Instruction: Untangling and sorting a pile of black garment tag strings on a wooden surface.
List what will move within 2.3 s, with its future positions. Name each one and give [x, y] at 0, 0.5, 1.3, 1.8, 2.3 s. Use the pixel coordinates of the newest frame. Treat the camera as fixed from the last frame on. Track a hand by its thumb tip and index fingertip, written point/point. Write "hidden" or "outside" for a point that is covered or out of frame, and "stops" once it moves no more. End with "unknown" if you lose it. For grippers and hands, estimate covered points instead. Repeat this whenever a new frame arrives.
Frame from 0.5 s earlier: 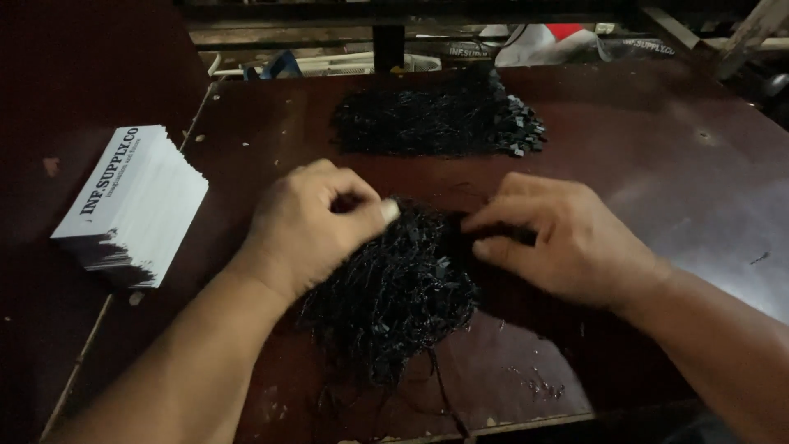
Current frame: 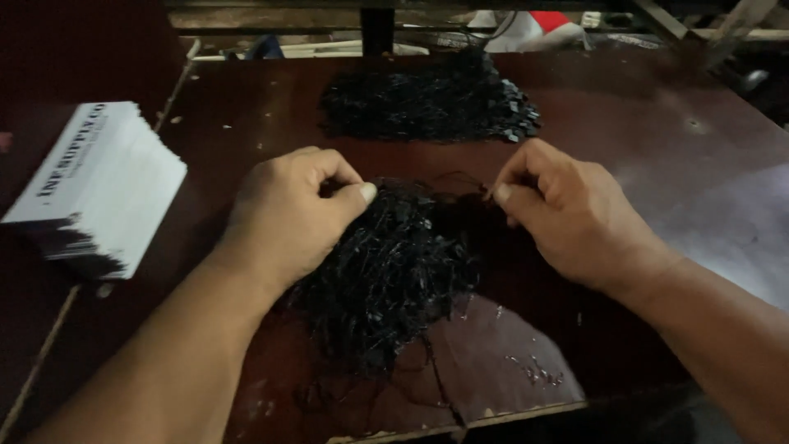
black tag string: [459, 184] [463, 180] [465, 182] [489, 118] [472, 117]
left hand: [368, 187]/[360, 200] [361, 188]/[356, 206] [357, 191]/[355, 203] [516, 123]/[516, 133] [364, 148]/[376, 164]
right hand: [506, 192]/[504, 196] [507, 185]/[504, 189] [506, 195]/[499, 196] [510, 110]/[478, 104] [581, 101]/[583, 91]

